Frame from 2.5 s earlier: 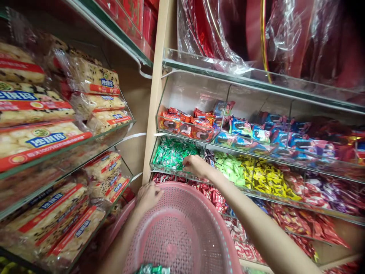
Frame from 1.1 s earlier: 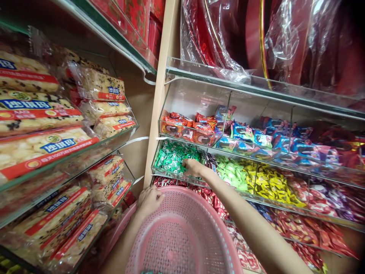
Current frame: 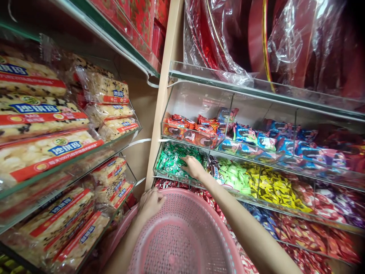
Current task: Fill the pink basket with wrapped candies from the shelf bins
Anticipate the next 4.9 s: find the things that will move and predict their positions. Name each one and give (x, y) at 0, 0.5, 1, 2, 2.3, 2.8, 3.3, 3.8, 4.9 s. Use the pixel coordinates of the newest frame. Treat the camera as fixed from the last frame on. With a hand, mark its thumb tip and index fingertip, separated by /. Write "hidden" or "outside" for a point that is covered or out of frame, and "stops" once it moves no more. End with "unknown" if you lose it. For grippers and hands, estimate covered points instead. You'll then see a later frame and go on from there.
pink plastic basket: (173, 250) (173, 250) (173, 250) (173, 254) (177, 269) (173, 269) (174, 269) (175, 271) (176, 261)
small bunch of green wrapped candies: hidden hidden hidden (180, 189) (182, 261) hidden hidden hidden hidden
right hand: (182, 167)/(180, 160) (184, 168)/(183, 163) (184, 164)/(184, 159) (178, 191)/(179, 188) (179, 271)/(179, 262) outside outside outside unknown

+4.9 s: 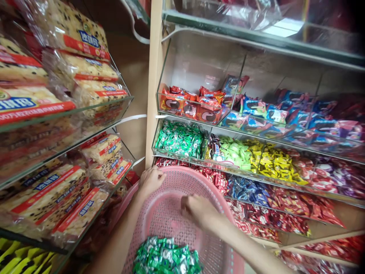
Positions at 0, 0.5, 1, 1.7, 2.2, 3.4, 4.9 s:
pink plastic basket: (176, 226) (174, 219) (174, 215) (173, 216) (173, 216) (174, 217) (174, 225)

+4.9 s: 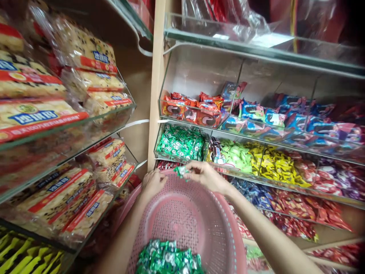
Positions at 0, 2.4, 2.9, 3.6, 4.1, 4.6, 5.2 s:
pink plastic basket: (177, 228) (178, 236) (179, 233) (177, 225) (176, 222) stops

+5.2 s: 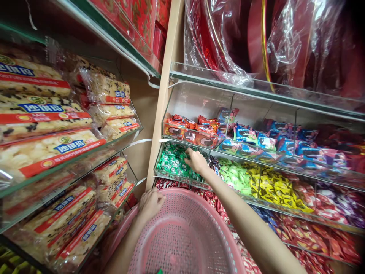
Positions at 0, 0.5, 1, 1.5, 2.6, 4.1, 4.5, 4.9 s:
pink plastic basket: (173, 250) (173, 250) (173, 250) (173, 250) (174, 249) (176, 268) stops
right hand: (186, 160)/(186, 154) (181, 167)/(178, 162) (181, 166)/(176, 160) (182, 167)/(182, 158) (179, 166)/(175, 158) (165, 255)/(165, 248) outside outside

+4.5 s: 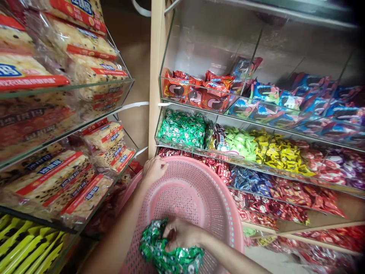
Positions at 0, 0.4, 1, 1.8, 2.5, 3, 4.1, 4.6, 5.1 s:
pink plastic basket: (179, 218) (179, 217) (178, 210) (175, 201) stops
right hand: (165, 258)/(162, 242) (162, 270)/(158, 248) (161, 231)/(161, 226) (166, 134)/(175, 130) (166, 135)/(169, 129) (171, 130)/(174, 127) (179, 132)/(179, 127) (178, 131)/(180, 125) (173, 137)/(176, 131)

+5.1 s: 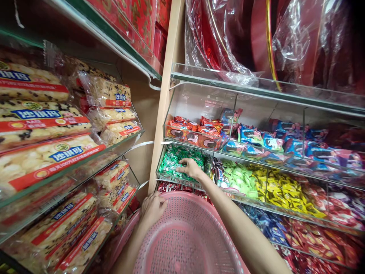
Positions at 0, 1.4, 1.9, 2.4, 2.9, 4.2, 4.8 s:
pink plastic basket: (178, 253) (178, 255) (179, 255) (178, 255) (179, 255) outside outside
green wrapped candy: hidden hidden hidden hidden hidden (172, 227) outside
right hand: (175, 171)/(178, 164) (181, 169)/(180, 163) (183, 172)/(182, 161) (182, 172)/(180, 164) (181, 168)/(180, 163) (170, 234)/(170, 229) outside

